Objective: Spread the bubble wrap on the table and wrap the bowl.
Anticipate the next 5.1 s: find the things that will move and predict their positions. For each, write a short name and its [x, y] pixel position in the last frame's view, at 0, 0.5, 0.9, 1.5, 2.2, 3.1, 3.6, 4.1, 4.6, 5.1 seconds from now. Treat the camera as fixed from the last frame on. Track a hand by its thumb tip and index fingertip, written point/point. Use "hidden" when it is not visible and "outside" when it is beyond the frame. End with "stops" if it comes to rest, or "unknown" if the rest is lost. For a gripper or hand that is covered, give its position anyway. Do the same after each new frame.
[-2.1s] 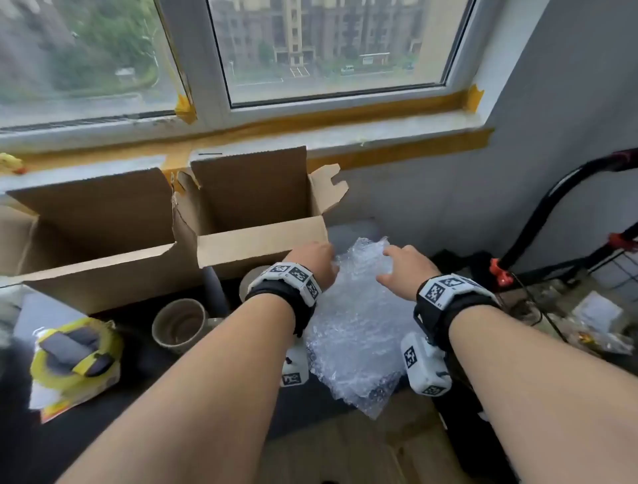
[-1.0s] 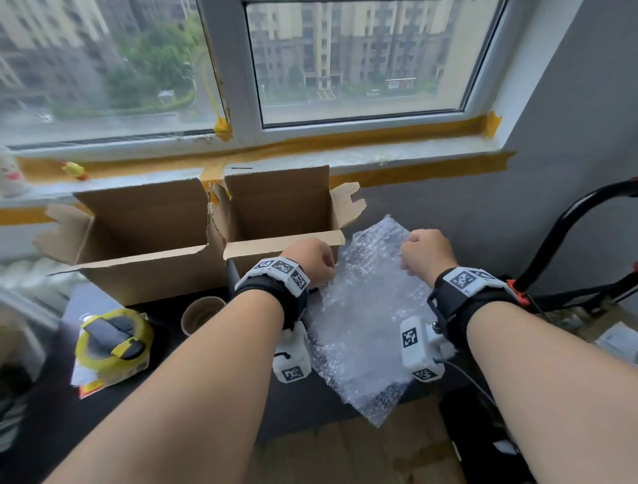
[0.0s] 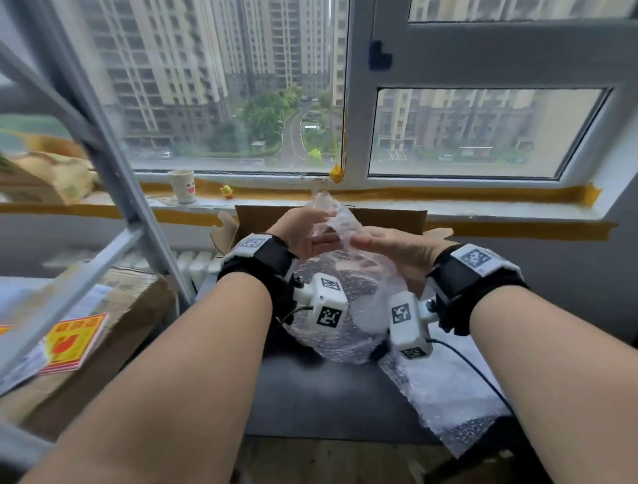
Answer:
clear bubble wrap sheet: [344, 284] [284, 308] [270, 356] [270, 359] [284, 353] [291, 359] [280, 367] [265, 354] [273, 354] [277, 348]
small white bowl: [364, 308] [364, 308] [364, 308] [364, 308] [364, 308] [371, 311] [344, 320] [275, 382] [275, 384] [265, 384]
left hand: [336, 216]/[337, 217] [266, 267]/[250, 248] [225, 294]/[240, 285] [231, 322]/[246, 299] [266, 318]/[261, 316] [280, 337]/[280, 339] [258, 349]/[267, 348] [211, 398]/[207, 400] [231, 425]/[220, 430] [222, 400]/[223, 401]
right hand: [337, 251]/[334, 249] [344, 265]/[333, 262] [310, 248]/[315, 264] [314, 321]/[308, 321] [363, 318]/[366, 314] [374, 329]/[384, 328] [367, 327]/[359, 331] [302, 380]/[290, 388] [301, 386]/[290, 392] [257, 392]/[270, 387]

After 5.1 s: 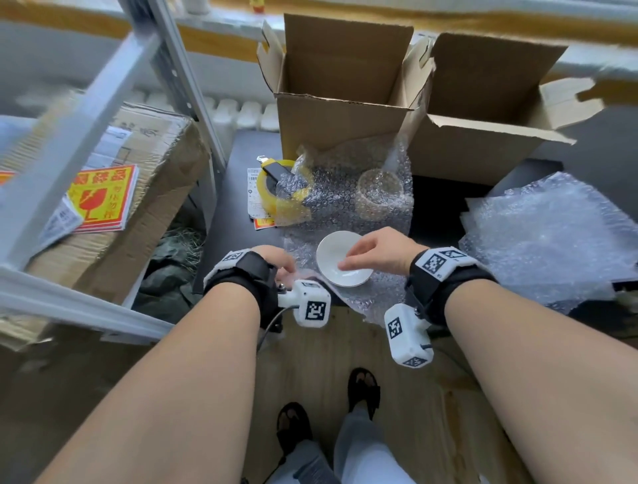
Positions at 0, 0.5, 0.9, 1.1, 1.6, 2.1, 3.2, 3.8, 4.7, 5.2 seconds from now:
clear bubble wrap sheet: [349, 222] [353, 221] [351, 217] [354, 217] [349, 220] [350, 233] [347, 254] [346, 258] [346, 264] [357, 260]
small white bowl: [344, 258] [343, 256] [346, 249] [347, 251] [354, 256] [355, 258] [348, 272] [342, 254] [341, 256] [343, 259]
left hand: [290, 271]/[290, 272] [283, 249]/[292, 250] [323, 225]/[320, 226] [331, 263]/[349, 243] [346, 263]/[340, 256] [342, 242]/[335, 253] [322, 231]/[324, 206] [346, 245]/[339, 236] [331, 243]/[328, 238] [337, 251]/[324, 241]
right hand: [338, 267]/[346, 262] [352, 281]/[349, 276] [364, 258]/[357, 268] [369, 254]/[366, 259] [364, 239]/[361, 236] [356, 223]/[364, 237] [344, 274]/[346, 263] [336, 246]/[367, 242] [353, 245]/[358, 244] [374, 221]/[396, 242]

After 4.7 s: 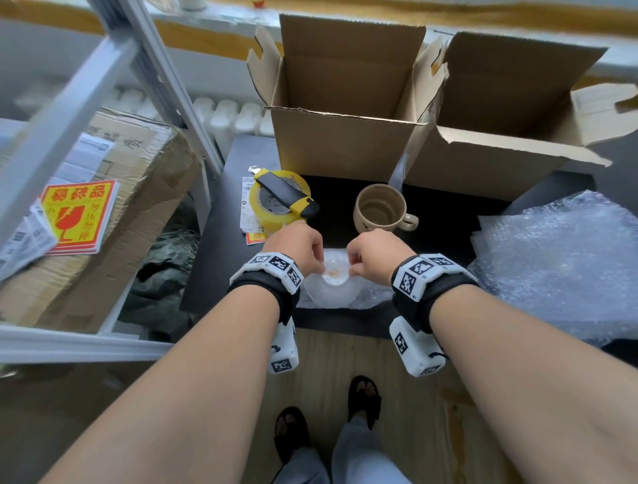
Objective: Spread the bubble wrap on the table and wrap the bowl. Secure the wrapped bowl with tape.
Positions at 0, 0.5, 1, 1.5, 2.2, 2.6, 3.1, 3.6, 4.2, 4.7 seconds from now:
clear bubble wrap sheet: [341, 286] [354, 281] [353, 281] [354, 281] [333, 283] [330, 282] [324, 278] stops
yellow packing tape roll: [280, 201] [280, 201] [280, 201] [280, 201] [280, 201] [280, 201] [281, 199] [278, 206] [264, 190] [266, 194]
black and yellow utility knife: [285, 193] [285, 193] [285, 193] [285, 193] [285, 193] [285, 193] [282, 194] [290, 181] [310, 205] [313, 209]
left hand: [325, 265]/[321, 261] [331, 274]/[317, 262] [334, 271]/[318, 260] [336, 272]/[319, 261] [298, 281]/[300, 277] [295, 251]/[297, 256] [261, 205]/[250, 204] [261, 204]/[238, 197] [246, 205]/[244, 207] [258, 196]/[252, 195]
right hand: [349, 268]/[353, 267] [373, 242]/[397, 266] [369, 264]/[382, 266] [369, 264]/[388, 259] [343, 273]/[348, 263] [335, 251]/[344, 248] [296, 205]/[312, 196] [301, 199]/[314, 198] [321, 204]/[327, 208] [322, 204]/[328, 209]

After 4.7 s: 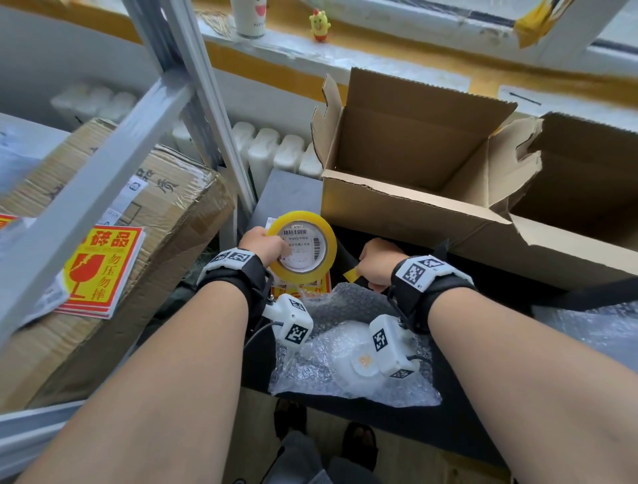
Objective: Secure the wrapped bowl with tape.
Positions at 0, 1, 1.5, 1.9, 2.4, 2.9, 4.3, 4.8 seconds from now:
yellow packing tape roll: [299, 247] [321, 247] [371, 250] [423, 238] [431, 234] [441, 231] [462, 236] [471, 244]
black and yellow utility knife: [346, 264] hidden hidden [378, 273] stops
left hand: [291, 251]/[284, 248] [331, 203]/[301, 231] [364, 216]/[344, 238] [412, 219]/[406, 230] [432, 206]/[418, 217] [427, 205]/[423, 213] [454, 196]/[465, 186] [464, 192]/[455, 191]
right hand: [359, 267]/[364, 270] [333, 255]/[337, 240] [401, 264]/[389, 245] [439, 267]/[426, 238] [461, 222]/[463, 205] [488, 214]/[483, 210] [499, 215]/[504, 220] [509, 226]/[511, 227]

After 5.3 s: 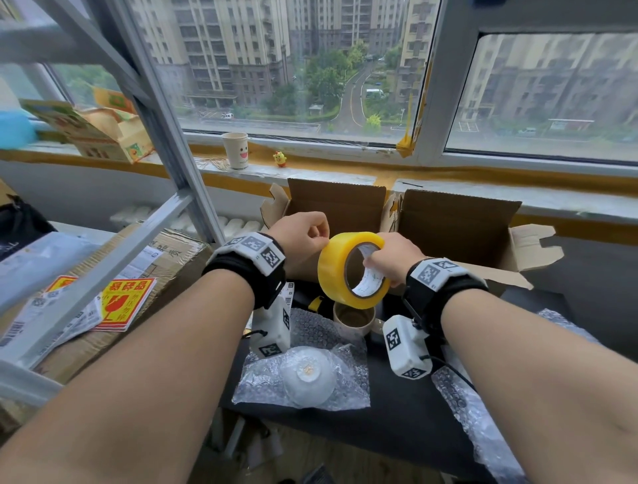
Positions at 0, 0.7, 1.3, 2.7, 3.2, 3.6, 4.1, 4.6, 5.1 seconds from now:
yellow packing tape roll: [354, 269] [358, 268] [345, 283] [309, 276] [287, 282] [273, 280] [260, 275] [248, 273] [254, 273]
left hand: [328, 237]/[326, 239] [334, 227]/[334, 229] [318, 230]/[320, 235] [299, 260]/[304, 242] [272, 228]/[272, 208] [280, 228]/[283, 209] [252, 213]/[248, 198] [244, 216]/[242, 196] [238, 210]/[234, 192]
right hand: [367, 261]/[369, 258] [368, 269]/[373, 267] [359, 299]/[357, 293] [327, 285]/[333, 287] [299, 296]/[302, 305] [292, 301]/[297, 302] [286, 283]/[289, 293] [261, 265]/[263, 270] [257, 255]/[266, 263]

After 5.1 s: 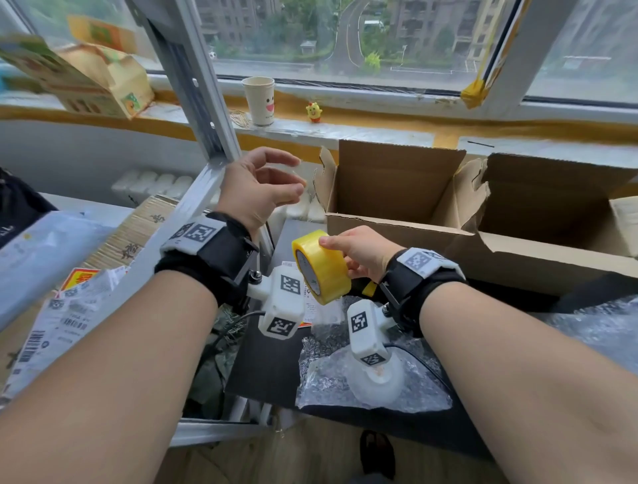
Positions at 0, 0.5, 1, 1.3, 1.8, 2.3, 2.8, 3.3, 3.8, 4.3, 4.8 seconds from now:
black and yellow utility knife: [370, 288] [370, 288] [370, 288] [350, 276] [363, 265] [376, 272] [378, 265] [369, 268] [345, 262] [347, 270] [339, 273]
left hand: [302, 190]/[298, 166] [316, 209]/[315, 185] [309, 207]/[307, 184] [314, 211]/[311, 191] [310, 218]/[310, 199] [308, 224]/[313, 202] [305, 228]/[312, 205] [305, 227]/[311, 204] [310, 229]/[315, 205] [309, 230]/[315, 207] [303, 224]/[302, 203]
right hand: [316, 241]/[326, 250] [338, 247]/[342, 266] [367, 281]/[365, 277] [355, 290]/[358, 274] [372, 278]/[372, 277] [383, 283]/[379, 272] [380, 261]/[378, 266] [344, 266]/[358, 277] [331, 279]/[349, 272] [350, 281]/[353, 287] [315, 277]/[328, 268]

